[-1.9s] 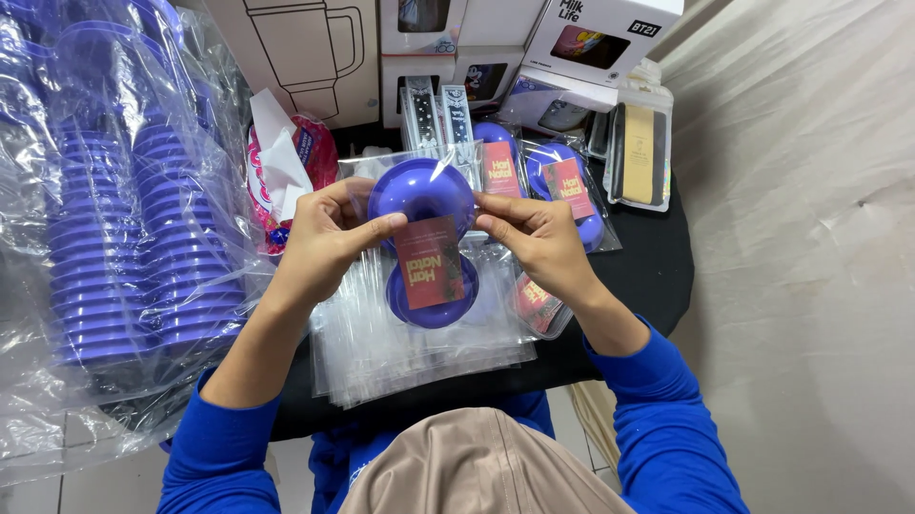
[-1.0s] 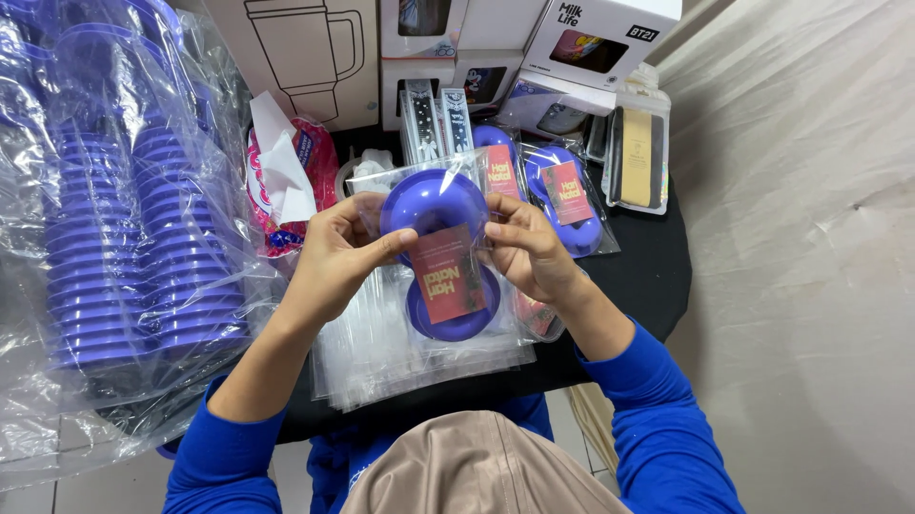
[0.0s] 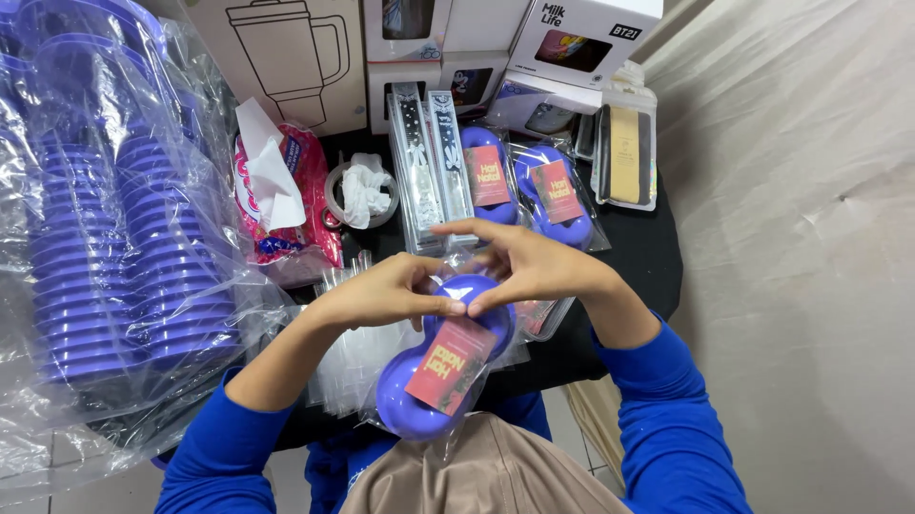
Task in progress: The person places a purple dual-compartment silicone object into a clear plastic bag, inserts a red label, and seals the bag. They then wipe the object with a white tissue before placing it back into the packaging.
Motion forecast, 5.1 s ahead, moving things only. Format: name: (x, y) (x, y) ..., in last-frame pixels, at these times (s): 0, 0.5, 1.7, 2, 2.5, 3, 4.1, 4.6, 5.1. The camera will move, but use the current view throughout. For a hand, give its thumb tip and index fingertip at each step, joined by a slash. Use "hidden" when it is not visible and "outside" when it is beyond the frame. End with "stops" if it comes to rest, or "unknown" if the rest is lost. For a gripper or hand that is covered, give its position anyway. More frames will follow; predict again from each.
bagged purple mold with red label: (446, 357) (523, 185) (538, 166) (538, 161) (526, 187) stops
crumpled white tissue: (365, 188) (365, 188) (365, 188) (365, 188) (365, 188) (365, 188) (364, 95) (602, 176) (618, 187)
left hand: (470, 311)/(467, 297) (343, 227)/(359, 216) (271, 309)/(292, 291) (275, 306)/(295, 288) (285, 308)/(301, 290) (376, 314)/(352, 281) (335, 328)/(332, 309) (319, 325)/(332, 296) (317, 302)/(302, 266)
right hand: (470, 315)/(434, 229) (602, 204)/(611, 176) (589, 262)/(587, 214) (570, 248)/(576, 208) (567, 247)/(565, 207) (555, 239)/(544, 215) (381, 118)/(395, 78) (597, 160)/(592, 161) (592, 229)/(631, 149)

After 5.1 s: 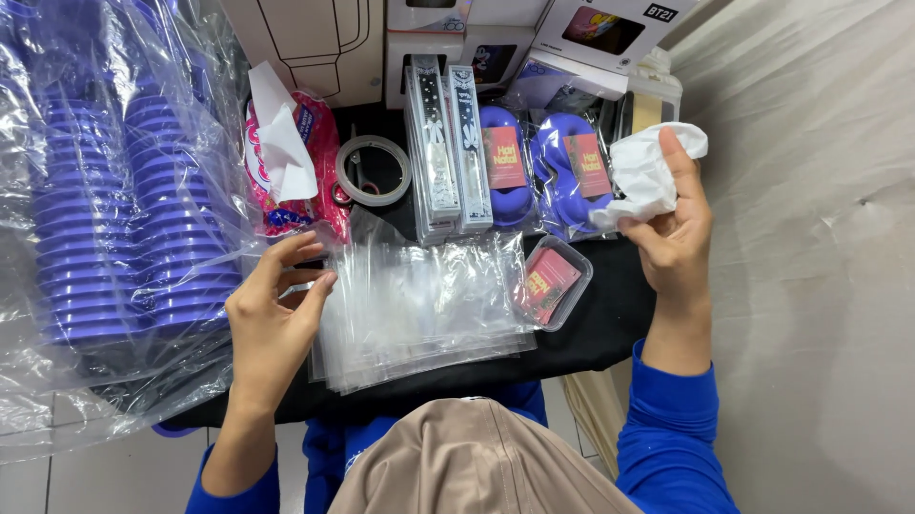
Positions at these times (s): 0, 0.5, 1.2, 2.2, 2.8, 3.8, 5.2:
crumpled white tissue: (646, 174) (635, 176) (611, 192) (610, 195) (608, 201) (575, 122) (490, 173)
purple dual-compartment silicone mold: hidden hidden hidden hidden hidden (111, 380) (460, 241)
left hand: (327, 277)/(313, 239) (350, 289)/(337, 259) (113, 370)/(111, 340) (76, 153)/(65, 122) (71, 41)/outside (206, 280)/(170, 230) (452, 146)/(491, 122)
right hand: (613, 217)/(660, 136) (652, 176)/(645, 169) (624, 190)/(617, 195) (619, 190)/(619, 201) (618, 195)/(617, 208) (588, 125)/(627, 71) (480, 178)/(488, 145)

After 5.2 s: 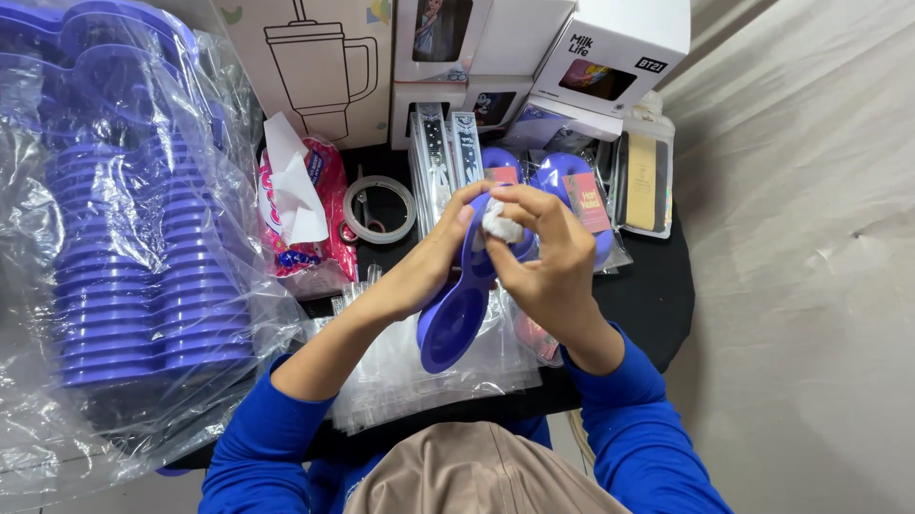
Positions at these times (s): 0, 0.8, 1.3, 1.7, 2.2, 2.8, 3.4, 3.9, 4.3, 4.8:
crumpled white tissue: (499, 221) (463, 207) (493, 186) (453, 222) (503, 250) (434, 246) (410, 257) (484, 194) (560, 177) (469, 207)
purple dual-compartment silicone mold: (469, 283) (451, 299) (449, 296) (446, 286) (440, 262) (432, 262) (450, 271) (441, 272) (408, 256) (412, 254)
left hand: (463, 195)/(498, 170) (444, 208)/(495, 189) (434, 206)/(488, 197) (439, 203)/(489, 193) (396, 182)/(452, 162) (400, 183)/(449, 169) (431, 182)/(481, 175) (415, 186)/(459, 178) (396, 176)/(446, 164) (376, 165)/(431, 147)
right hand: (489, 223)/(497, 194) (481, 230)/(456, 235) (506, 197)/(481, 199) (473, 232)/(450, 238) (521, 263)/(522, 207) (473, 252)/(444, 252) (450, 269)/(415, 283) (526, 213)/(486, 211) (579, 199)/(544, 193) (521, 227)/(470, 227)

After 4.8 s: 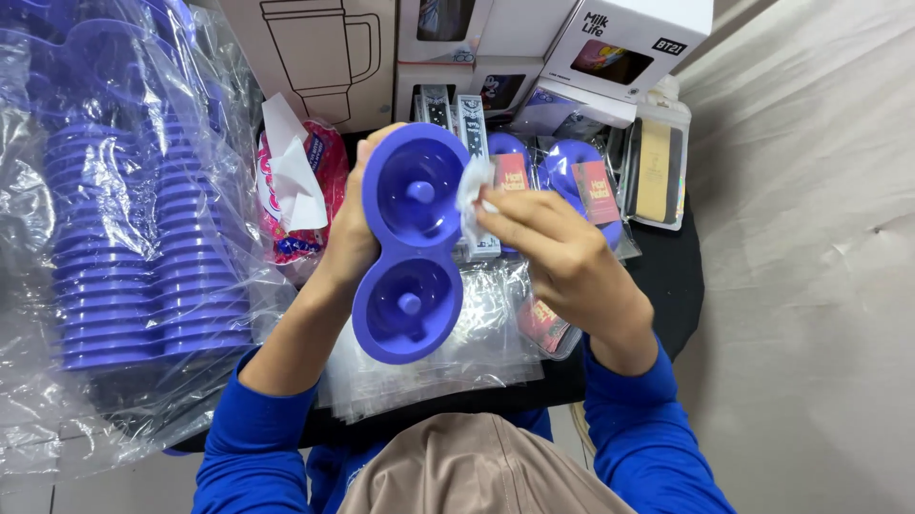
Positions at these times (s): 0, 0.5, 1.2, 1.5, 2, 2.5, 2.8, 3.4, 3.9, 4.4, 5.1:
crumpled white tissue: (475, 197) (472, 190) (456, 224) (464, 262) (635, 160) (540, 189) (462, 214) (527, 191) (539, 197) (470, 227) (459, 245)
purple dual-compartment silicone mold: (415, 246) (429, 259) (446, 275) (444, 293) (452, 280) (431, 261) (442, 273) (440, 278) (443, 278) (445, 289) (448, 288)
left hand: (377, 152)/(435, 133) (385, 167)/(444, 147) (417, 180)/(470, 171) (451, 199)/(495, 198) (432, 183)/(481, 180) (387, 166)/(446, 149) (412, 182)/(464, 169) (410, 185)/(471, 173) (414, 184)/(472, 173) (429, 199)/(483, 191) (428, 195)/(478, 185)
right hand: (528, 219)/(475, 218) (502, 223)/(463, 225) (470, 270)/(451, 238) (475, 259)/(471, 259) (633, 190)/(639, 184) (559, 225)/(535, 219) (486, 236)/(440, 239) (559, 217)/(514, 204) (570, 224)/(524, 216) (479, 251)/(455, 267) (469, 241)/(464, 237)

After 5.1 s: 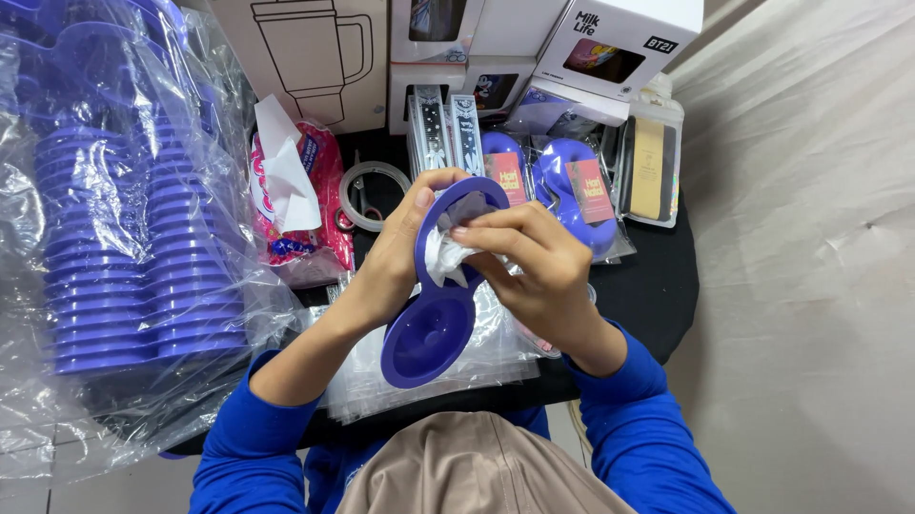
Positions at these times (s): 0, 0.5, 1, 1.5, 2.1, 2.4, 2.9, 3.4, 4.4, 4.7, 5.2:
crumpled white tissue: (452, 243) (515, 213) (471, 220) (476, 244) (463, 197) (517, 207) (457, 225) (495, 253) (441, 242) (611, 171) (529, 228)
purple dual-compartment silicone mold: (442, 286) (445, 285) (442, 283) (437, 281) (421, 260) (420, 262) (444, 277) (438, 271) (427, 266) stops
left hand: (420, 193)/(471, 182) (420, 189)/(471, 182) (414, 188)/(469, 178) (405, 185)/(463, 174) (384, 165)/(442, 151) (366, 165)/(424, 157) (424, 196)/(473, 178) (396, 184)/(452, 166) (381, 173)/(437, 154) (382, 172)/(437, 158) (381, 174)/(443, 160)
right hand: (462, 238)/(457, 235) (537, 206)/(535, 207) (492, 232)/(449, 238) (492, 249)/(480, 266) (493, 217)/(469, 221) (546, 219)/(543, 216) (470, 221)/(449, 216) (491, 293)/(559, 239) (467, 254)/(452, 282) (645, 213)/(632, 185) (554, 224)/(525, 208)

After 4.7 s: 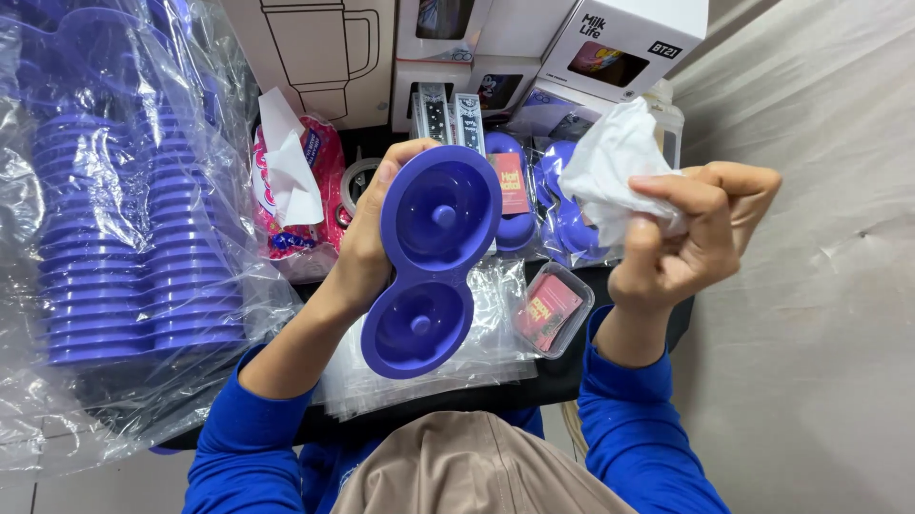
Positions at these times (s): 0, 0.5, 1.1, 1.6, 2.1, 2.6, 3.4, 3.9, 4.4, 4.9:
crumpled white tissue: (618, 171) (533, 227) (399, 248) (472, 175) (560, 144) (595, 145) (542, 305) (499, 235) (457, 248) (444, 229)
purple dual-compartment silicone mold: (430, 266) (432, 267) (451, 274) (432, 261) (431, 254) (435, 257) (446, 254) (466, 278) (449, 261) (441, 247)
left hand: (390, 167)/(443, 154) (389, 169)/(450, 156) (427, 185)/(468, 176) (381, 172)/(443, 149) (357, 167)/(419, 143) (363, 172)/(426, 146) (378, 181)/(441, 154) (439, 210)/(489, 183) (399, 185)/(453, 162) (380, 167)/(436, 143)
right hand: (651, 214)/(639, 186) (558, 223)/(530, 207) (442, 285)/(409, 286) (517, 206)/(485, 199) (595, 180)/(570, 167) (639, 196)/(606, 179) (560, 261)/(531, 248) (492, 224)/(478, 220) (475, 260)/(450, 268) (469, 249)/(438, 252)

